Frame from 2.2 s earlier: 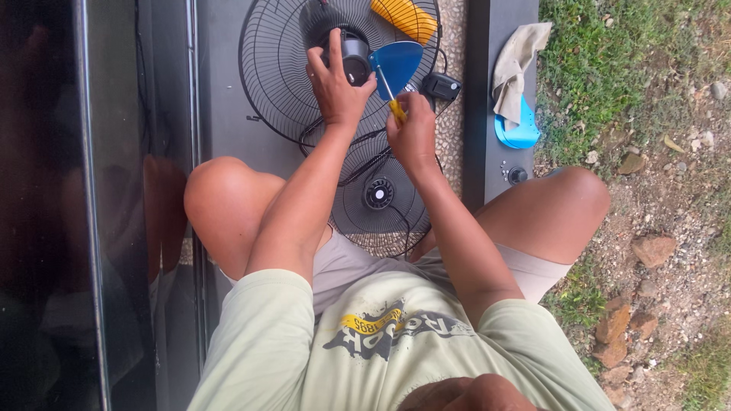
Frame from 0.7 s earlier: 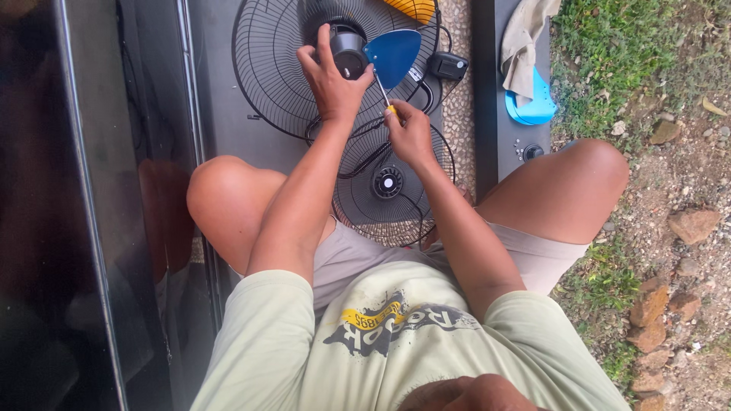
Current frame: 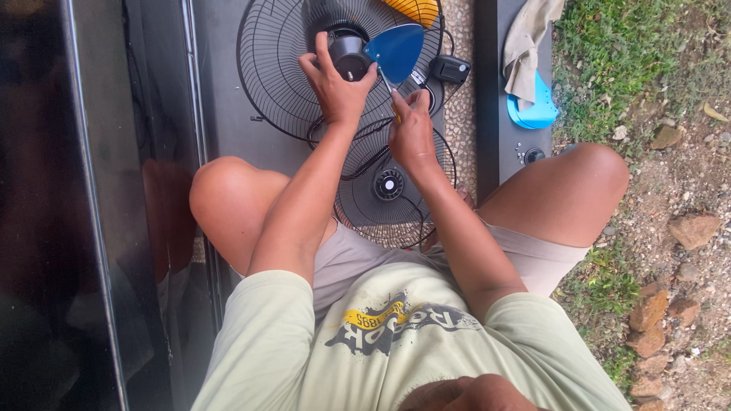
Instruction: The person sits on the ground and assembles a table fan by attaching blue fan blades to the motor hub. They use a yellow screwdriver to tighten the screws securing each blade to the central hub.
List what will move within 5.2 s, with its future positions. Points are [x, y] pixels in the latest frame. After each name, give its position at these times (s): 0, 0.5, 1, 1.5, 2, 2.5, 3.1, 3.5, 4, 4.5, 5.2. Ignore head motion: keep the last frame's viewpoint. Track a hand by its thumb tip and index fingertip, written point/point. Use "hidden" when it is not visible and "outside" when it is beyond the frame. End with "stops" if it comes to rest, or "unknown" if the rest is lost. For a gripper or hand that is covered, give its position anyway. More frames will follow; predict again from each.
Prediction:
right hand: [399, 124]/[395, 93] [399, 99]/[390, 102] [409, 103]/[407, 109] [400, 102]/[412, 98] [402, 109]/[413, 106] [397, 105]/[408, 102] [397, 111]/[402, 99] [395, 99]/[393, 100] [393, 101]/[392, 99] [394, 105]/[398, 92] [391, 101]/[388, 99]

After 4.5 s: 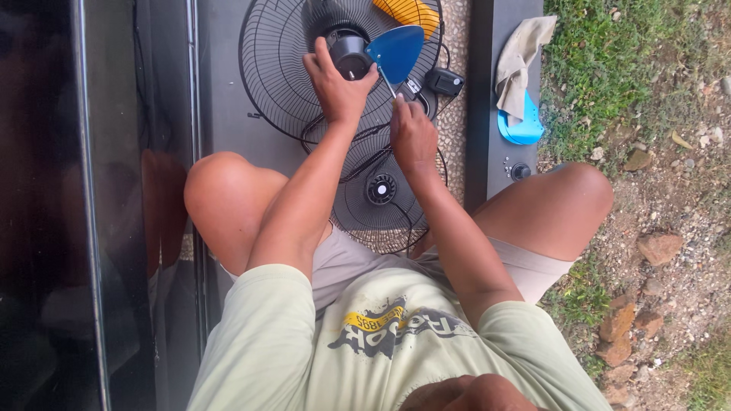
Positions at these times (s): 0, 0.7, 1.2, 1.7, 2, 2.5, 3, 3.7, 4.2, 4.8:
yellow-handled screwdriver: [395, 97] [389, 102] [393, 99] [394, 104] [401, 108] [416, 100] [409, 102] [404, 108] [407, 105] [418, 109]
black table fan with motor hub and wire guard: [351, 57] [348, 58] [349, 57] [355, 57] [359, 59] [360, 74] stops
left hand: [373, 67]/[319, 35] [372, 67]/[318, 35] [373, 67]/[319, 34] [378, 74]/[329, 42] [380, 71]/[362, 39] [383, 66]/[377, 59] [381, 68]/[378, 61] [382, 69]/[376, 68] stops
right hand: [395, 110]/[399, 97] [391, 106]/[388, 104] [395, 114]/[399, 97] [394, 110]/[391, 100] [397, 113]/[396, 100] [410, 109]/[419, 99] [410, 103]/[408, 111] [404, 109]/[399, 115] [406, 110]/[406, 108] [418, 115]/[417, 103]

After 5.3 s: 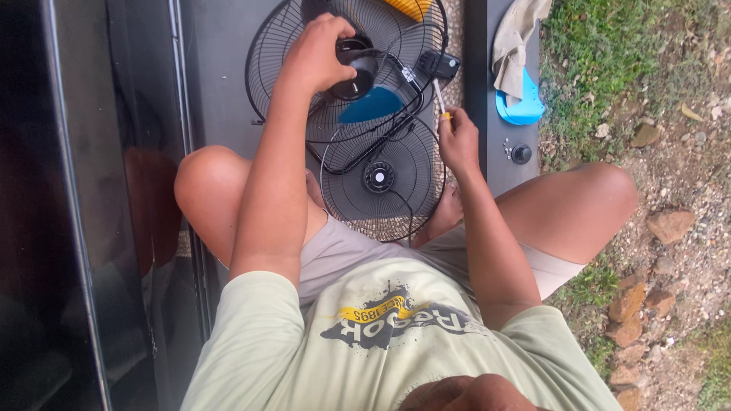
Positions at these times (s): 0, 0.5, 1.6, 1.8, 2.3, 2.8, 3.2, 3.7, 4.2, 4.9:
yellow-handled screwdriver: [444, 112] [424, 150] [415, 179] stops
blue fan blade: [372, 106] [353, 112] [347, 108] [346, 108] [346, 108] [346, 108] [346, 108] [346, 108] [346, 108] [278, 91]
blue fan blade: [522, 103] [522, 103] [522, 103] [525, 99] [523, 98] [561, 97] [539, 46] [454, 43] [462, 20] [413, 69]
left hand: [352, 72]/[348, 33] [394, 54]/[385, 36] [441, 102]/[445, 91] [462, 119]/[468, 107] [493, 140]/[494, 130] [487, 138]/[486, 128] [513, 69]/[506, 54] [434, 56]/[433, 55] [324, 78]/[292, 46] [359, 79]/[348, 41]
right hand: [444, 115]/[446, 109] [423, 153]/[428, 149] [519, 113]/[519, 118] [545, 119]/[542, 120] [532, 117]/[536, 122] [581, 116]/[580, 120] [590, 63]/[586, 65] [476, 54]/[476, 52] [487, 23]/[494, 13] [421, 66]/[425, 54]

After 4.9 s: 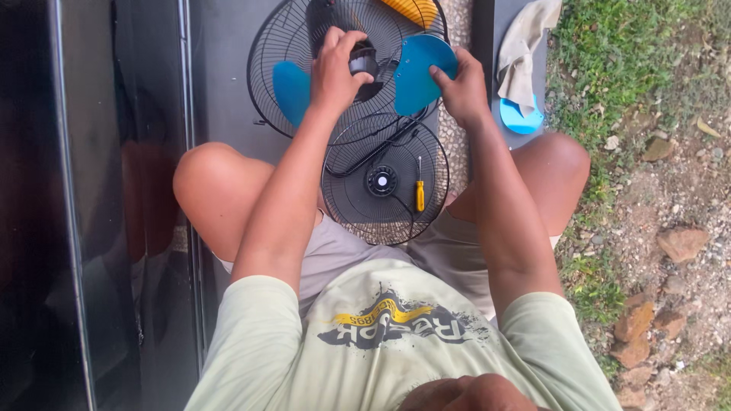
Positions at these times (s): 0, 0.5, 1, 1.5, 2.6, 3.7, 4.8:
blue fan blade: [291, 91] [296, 90] [298, 97] [296, 96] [317, 102] stops
blue fan blade: [421, 72] [399, 101] [391, 92] [390, 91] [397, 84] [397, 87] [392, 91]
left hand: [369, 80]/[360, 43] [373, 68]/[356, 45] [371, 68]/[348, 50] [370, 65]/[346, 40] [376, 90]/[381, 85] [375, 93]/[380, 86] [371, 94]/[373, 90]
right hand: [430, 68]/[433, 57] [400, 97]/[405, 93] [393, 90]/[398, 90] [391, 86]/[390, 76] [395, 83]/[394, 77] [393, 83]/[394, 80] [389, 82]/[390, 65]

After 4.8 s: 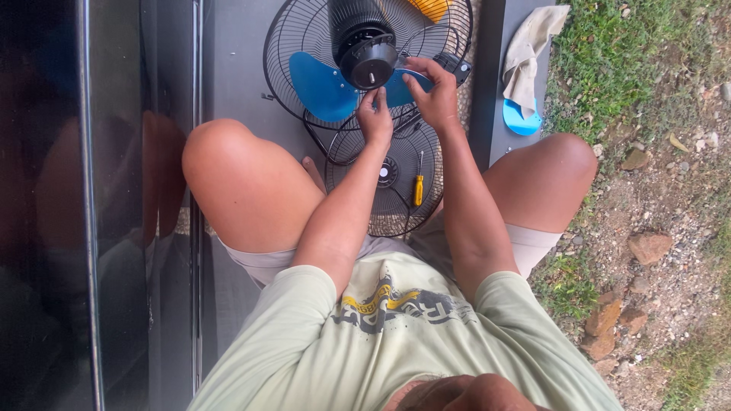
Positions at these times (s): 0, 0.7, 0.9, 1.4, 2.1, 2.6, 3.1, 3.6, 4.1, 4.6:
blue fan blade: [322, 88] [319, 76] [320, 73] [321, 64] [319, 64] [319, 64] [319, 64] [318, 66] [323, 81] [376, 110]
blue fan blade: [405, 87] [396, 92] [393, 95] [388, 99] [386, 99] [386, 99] [386, 101] [387, 100] [395, 92] [413, 52]
left hand: [381, 88]/[384, 84] [375, 93]/[373, 92] [373, 93]/[371, 90] [369, 95]/[365, 92] [367, 95]/[365, 91] [365, 97]/[363, 91] [365, 96]/[363, 92] [365, 96]/[364, 92] [385, 109]/[373, 102] [395, 67]/[399, 43]
right hand: [405, 78]/[407, 60] [402, 75]/[402, 67] [401, 78]/[400, 70] [399, 82]/[397, 75] [397, 83]/[396, 75] [398, 82]/[396, 74] [397, 82]/[397, 74] [398, 81]/[398, 73] [405, 73]/[406, 66] [403, 52]/[407, 38]

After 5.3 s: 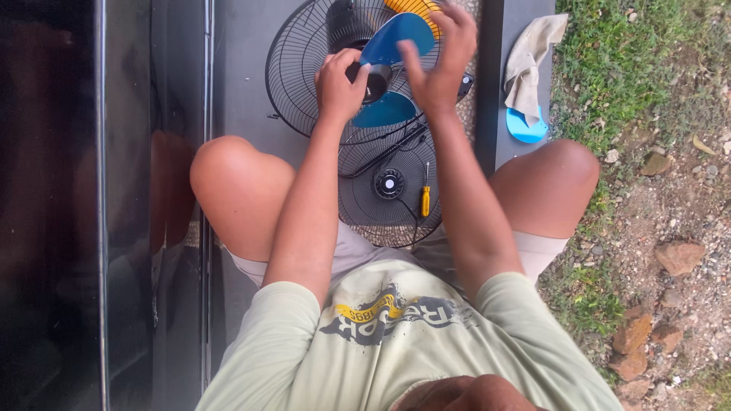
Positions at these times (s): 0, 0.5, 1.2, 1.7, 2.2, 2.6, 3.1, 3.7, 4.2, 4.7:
left hand: [369, 66]/[364, 61] [359, 63]/[358, 57] [358, 60]/[357, 54] [359, 59]/[354, 55] [358, 59]/[354, 54] [358, 59]/[354, 56] [355, 59]/[353, 55] [358, 58]/[356, 58] [354, 54]/[349, 53] [363, 61]/[360, 55]
right hand: [410, 42]/[434, 22] [390, 62]/[392, 63] [386, 62]/[388, 65] [391, 60]/[391, 63] [390, 60]/[390, 62] [390, 59]/[390, 63] [391, 60]/[390, 63] [392, 61]/[391, 65] [409, 64]/[407, 66] [477, 107]/[476, 108]

